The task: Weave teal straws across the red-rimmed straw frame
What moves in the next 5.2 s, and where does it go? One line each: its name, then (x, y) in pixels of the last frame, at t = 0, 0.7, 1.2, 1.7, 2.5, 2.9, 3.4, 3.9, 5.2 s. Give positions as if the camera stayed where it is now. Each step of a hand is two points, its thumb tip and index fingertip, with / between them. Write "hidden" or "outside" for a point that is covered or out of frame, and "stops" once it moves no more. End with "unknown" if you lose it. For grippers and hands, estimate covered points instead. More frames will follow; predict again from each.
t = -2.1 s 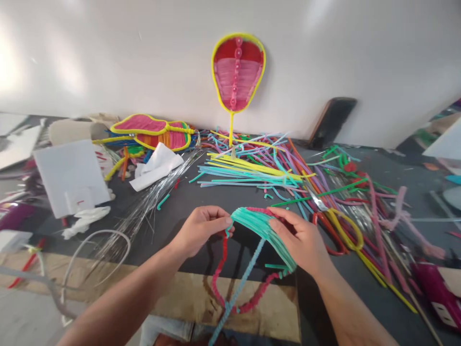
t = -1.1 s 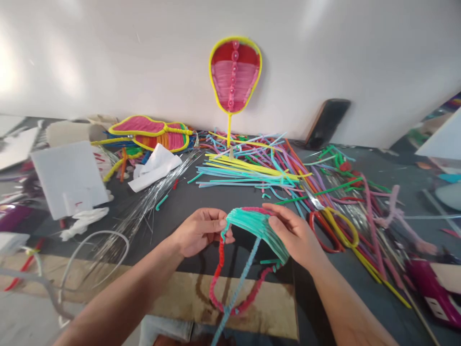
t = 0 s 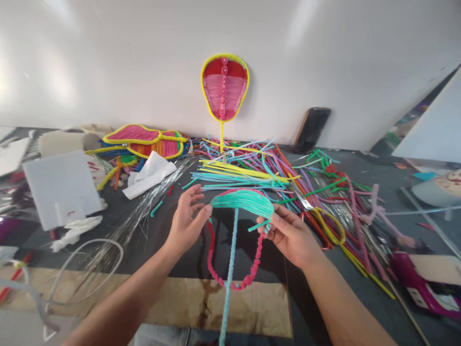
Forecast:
red-rimmed straw frame with teal weave: (235, 234) (255, 248) (236, 238) (236, 242) (251, 244) (225, 250) (269, 258) (269, 263) (196, 262)
left hand: (210, 206)/(205, 190) (257, 231)/(252, 226) (219, 208)/(218, 212) (219, 215)/(225, 216) (227, 219)/(223, 224) (227, 221)/(226, 221) (237, 227)/(233, 226) (237, 229)/(235, 233) (231, 221)/(229, 227)
right hand: (272, 215)/(265, 211) (266, 270)/(249, 237) (270, 218)/(270, 201) (262, 219)/(259, 205) (276, 216)/(271, 204) (252, 229)/(250, 225) unknown

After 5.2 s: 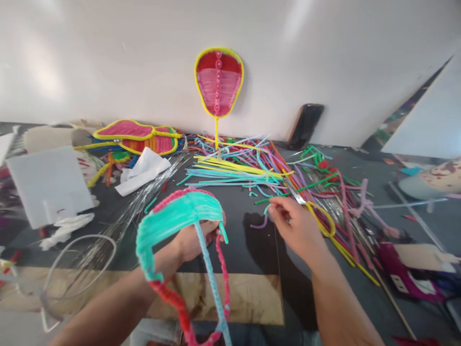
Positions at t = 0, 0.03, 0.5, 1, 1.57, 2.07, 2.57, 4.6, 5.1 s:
red-rimmed straw frame with teal weave: (191, 258) (191, 256) (211, 239) (235, 211) (234, 210) (250, 216) (257, 223) (266, 261) (253, 266)
red and yellow handled scissors: (313, 211) (313, 211) (304, 210) (286, 222) (261, 238) (257, 241) (258, 240) (298, 229) (298, 229)
left hand: (225, 217)/(224, 223) (225, 217)/(222, 222) (216, 211)/(214, 215) (208, 203)/(205, 211) (205, 205)/(204, 214) (214, 207)/(212, 215) (220, 212)/(217, 220) (231, 222)/(231, 229) (235, 223)/(235, 234)
right hand: (273, 210)/(271, 205) (279, 209)/(277, 203) (310, 221)/(311, 206) unknown

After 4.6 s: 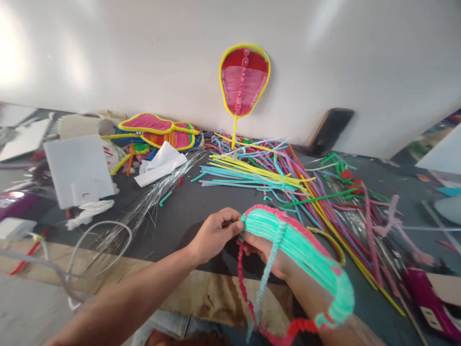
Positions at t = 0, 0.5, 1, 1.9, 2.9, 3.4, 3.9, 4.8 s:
red-rimmed straw frame with teal weave: (282, 269) (268, 272) (218, 256) (250, 234) (252, 241) (234, 234) (233, 233) (230, 239)
right hand: (242, 232)/(241, 232) (247, 229)/(248, 239) (247, 232)/(244, 236) (268, 237)/(254, 230) (291, 206)/(284, 201) (268, 246)/(274, 252) (287, 215)/(281, 201) (245, 240)/(244, 215)

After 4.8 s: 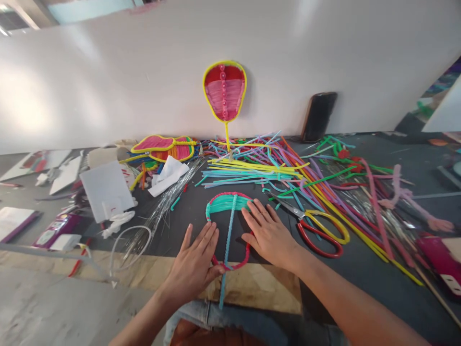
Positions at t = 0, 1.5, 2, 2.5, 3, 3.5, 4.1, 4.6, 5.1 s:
red-rimmed straw frame with teal weave: (230, 228) (232, 226) (231, 224) (231, 223) (233, 223) (230, 224) (232, 225) (233, 224) (233, 217)
left hand: (223, 268)/(220, 233) (225, 258)/(223, 239) (227, 257)/(223, 240) (227, 257)/(223, 240) (228, 257)/(222, 241) (221, 254)/(222, 238) (223, 255)/(222, 241) (237, 239)/(244, 230) (247, 238)/(258, 223)
right hand: (246, 229)/(243, 208) (257, 253)/(251, 237) (258, 250)/(251, 235) (255, 246)/(252, 236) (259, 236)/(255, 237) (264, 232)/(256, 231) (258, 229)/(253, 233) (253, 241)/(260, 241) (260, 236)/(260, 238)

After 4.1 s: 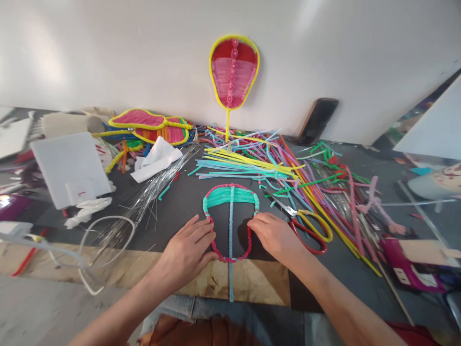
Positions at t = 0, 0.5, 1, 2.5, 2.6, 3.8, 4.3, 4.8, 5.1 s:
red-rimmed straw frame with teal weave: (231, 221) (232, 219) (231, 212) (231, 213) (232, 214) (228, 212) stops
left hand: (218, 251)/(217, 236) (234, 235)/(241, 226) (243, 234)/(254, 219) (219, 247)/(226, 248) (213, 248)/(220, 248) (227, 283)/(230, 276) (218, 248)/(225, 248) (216, 244)/(221, 250) (217, 244)/(222, 249)
right hand: (254, 226)/(248, 229) (248, 237)/(255, 238) (255, 232)/(255, 235) (262, 251)/(253, 246) (270, 249)/(261, 244) (234, 250)/(233, 254) (236, 252)/(230, 250) (229, 268)/(223, 267) (230, 267)/(223, 265)

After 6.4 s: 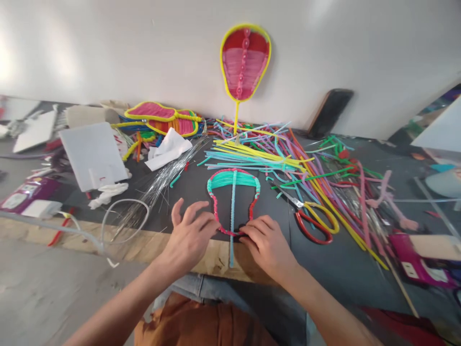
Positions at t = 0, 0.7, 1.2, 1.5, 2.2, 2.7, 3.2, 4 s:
left hand: (211, 227)/(219, 229) (222, 227)/(226, 233) (230, 265)/(236, 260) (228, 264)/(234, 257) (225, 262)/(233, 257) (222, 230)/(224, 233) stops
right hand: (242, 236)/(239, 231) (240, 234)/(235, 232) (268, 248)/(258, 242) (249, 236)/(243, 232) (248, 231)/(241, 227) (236, 253)/(229, 249) (230, 254)/(223, 250) (237, 232)/(232, 236)

